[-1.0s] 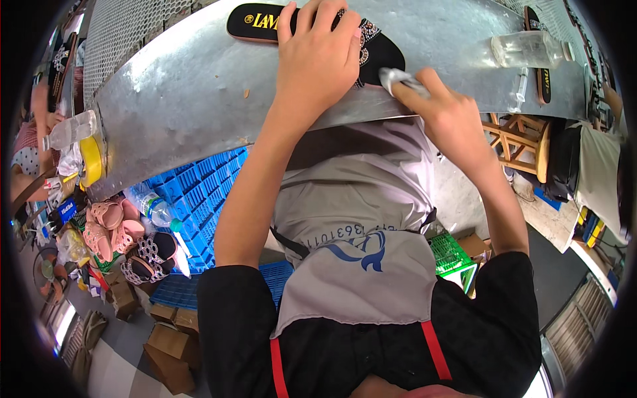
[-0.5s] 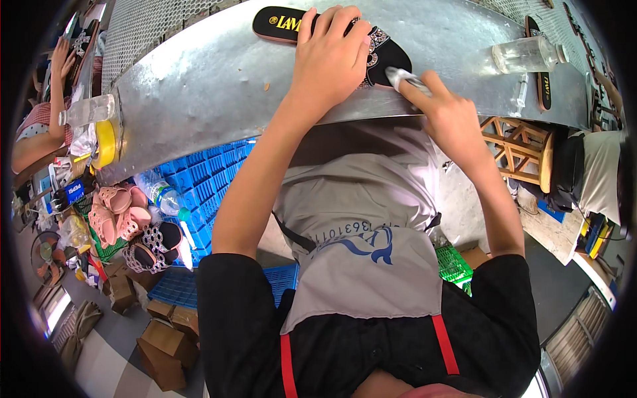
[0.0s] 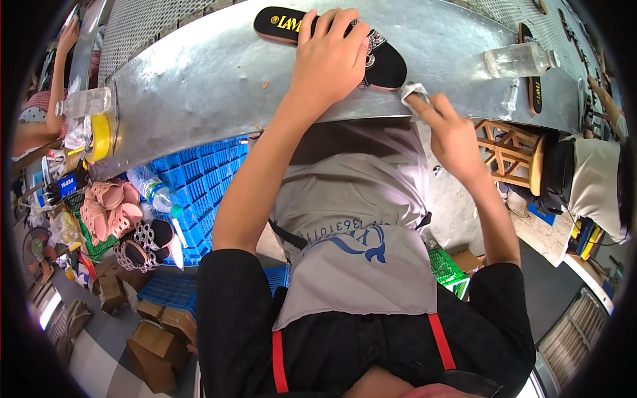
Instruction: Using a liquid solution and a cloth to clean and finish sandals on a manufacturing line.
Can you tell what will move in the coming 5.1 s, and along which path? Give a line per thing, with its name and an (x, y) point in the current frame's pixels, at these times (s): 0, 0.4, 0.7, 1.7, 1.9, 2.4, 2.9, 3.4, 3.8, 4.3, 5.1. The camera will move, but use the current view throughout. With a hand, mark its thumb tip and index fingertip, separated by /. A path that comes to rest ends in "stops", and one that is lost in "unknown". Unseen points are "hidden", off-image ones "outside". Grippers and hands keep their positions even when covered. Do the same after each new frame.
black sandal with rhinestone strap: (331, 42) (343, 39) (343, 39) (348, 41) (339, 44) (338, 42) (336, 44) (331, 42) (347, 41) (340, 29) (332, 80)
small white cloth: (413, 95) (417, 132) (409, 135) (385, 79) (371, 86) (376, 85) (392, 52) (436, 83) (432, 55) (436, 60) (426, 67)
left hand: (366, 42)/(367, 31) (383, 79)/(382, 68) (402, 133)/(389, 140) (367, 58)/(370, 31) (353, 53)/(356, 33) (359, 54)/(362, 35) (359, 48)/(359, 32) (343, 40)/(346, 22) (362, 68)/(358, 26) (334, 70)/(328, 29) (316, 117)/(326, 80)
right hand: (439, 125)/(415, 97) (426, 155)/(411, 125) (414, 152)/(402, 128) (400, 112)/(389, 85) (394, 114)/(382, 94) (403, 106)/(393, 96) (410, 76)/(392, 58) (441, 111)/(432, 90) (431, 83)/(432, 58) (435, 84)/(436, 63) (429, 96)/(422, 73)

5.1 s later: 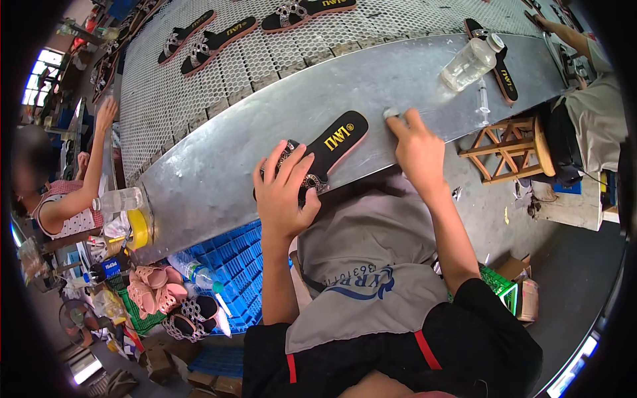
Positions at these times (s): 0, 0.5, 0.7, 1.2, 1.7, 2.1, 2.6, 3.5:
black sandal with rhinestone strap: (314, 159) (315, 158) (315, 156) (314, 158) (314, 158) (315, 158) (315, 157) (247, 114)
small white cloth: (391, 114) (371, 130) (365, 137) (332, 166) (358, 144) (371, 136) (355, 116) (453, 231)
left hand: (312, 191)/(311, 159) (321, 181)/(312, 157) stops
right hand: (403, 139)/(389, 122) (389, 155)/(371, 135) (382, 164)/(366, 143) (358, 183)/(335, 166) (380, 167)/(356, 147) (393, 155)/(374, 138) (380, 129)/(356, 114) (456, 232)/(449, 235)

